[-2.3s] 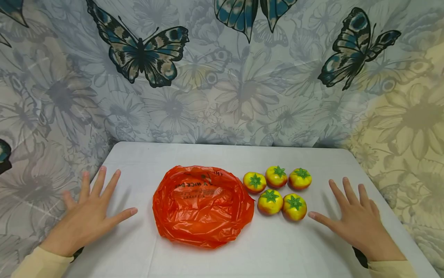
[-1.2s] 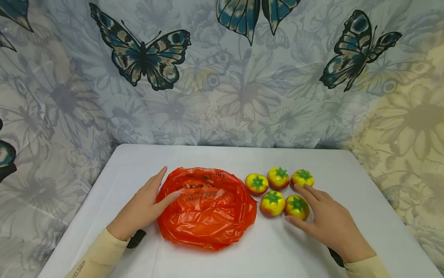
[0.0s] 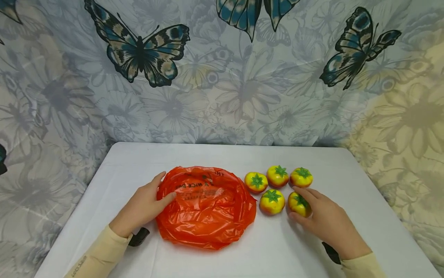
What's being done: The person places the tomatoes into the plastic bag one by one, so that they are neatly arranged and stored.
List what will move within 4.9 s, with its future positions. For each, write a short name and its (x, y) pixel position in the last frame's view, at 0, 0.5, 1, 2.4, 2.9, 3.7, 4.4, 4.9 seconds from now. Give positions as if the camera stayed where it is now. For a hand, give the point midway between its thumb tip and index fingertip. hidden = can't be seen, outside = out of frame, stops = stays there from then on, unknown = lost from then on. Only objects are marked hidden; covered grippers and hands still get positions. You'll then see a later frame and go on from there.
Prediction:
yellow-red tomato: (299, 205) (272, 182) (208, 170) (184, 187) stops
right hand: (298, 203) (271, 180) (207, 170) (182, 187) (182, 186) (182, 186) (191, 184) (243, 188)

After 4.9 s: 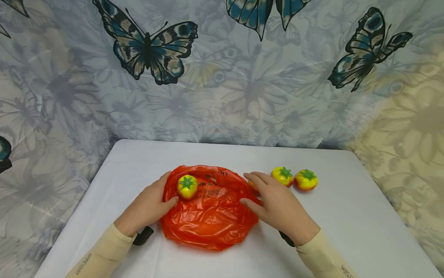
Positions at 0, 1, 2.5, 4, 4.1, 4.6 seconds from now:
yellow-red tomato: (275, 204) (276, 204) (234, 176) (207, 183) stops
right hand: (248, 190) (278, 203) (234, 176) (208, 183) stops

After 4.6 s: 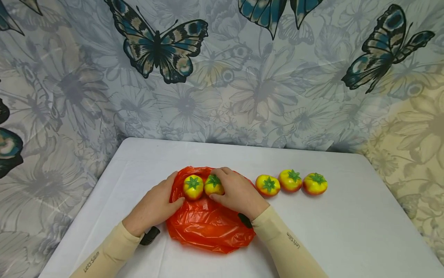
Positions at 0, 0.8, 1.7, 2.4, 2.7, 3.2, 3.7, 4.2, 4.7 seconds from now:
right hand: (216, 185) (216, 187) (215, 187) (245, 177) (282, 171) (316, 172) (317, 176) stops

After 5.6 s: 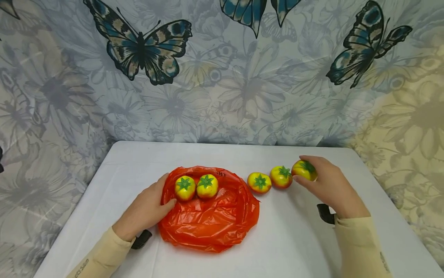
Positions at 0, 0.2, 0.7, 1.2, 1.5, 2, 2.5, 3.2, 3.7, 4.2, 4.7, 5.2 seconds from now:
yellow-red tomato: (305, 171) (297, 171) (251, 177) (208, 191) (194, 201) (184, 214) (182, 217) (184, 216) (184, 215) (183, 215) (185, 214) (188, 212)
right hand: (303, 168) (295, 169) (250, 175) (207, 191) (192, 201) (180, 215) (179, 218) (181, 217) (181, 217) (181, 217) (181, 216) (220, 191)

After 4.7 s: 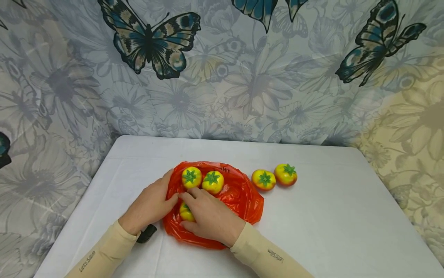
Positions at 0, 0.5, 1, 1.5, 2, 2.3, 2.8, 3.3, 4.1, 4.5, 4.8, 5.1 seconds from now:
yellow-red tomato: (285, 175) (285, 175) (285, 175) (285, 175) (286, 173) (286, 174) (288, 167) (263, 173) (223, 200) (215, 210) (214, 213) (213, 216)
right hand: (186, 211) (226, 188) (281, 165) (288, 169) (286, 171) (287, 171) (289, 165) (263, 171) (222, 203) (213, 214) (213, 217) (213, 221)

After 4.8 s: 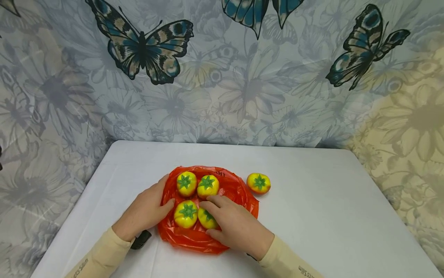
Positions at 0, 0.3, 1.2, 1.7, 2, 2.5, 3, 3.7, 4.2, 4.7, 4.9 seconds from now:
yellow-red tomato: (259, 184) (259, 184) (259, 184) (259, 184) (259, 184) (259, 184) (259, 182) (259, 179) (251, 178) (235, 187) (231, 191)
right hand: (207, 221) (208, 225) (208, 226) (211, 219) (235, 191) (260, 180) (260, 182) (260, 179) (251, 178) (234, 189) (231, 193)

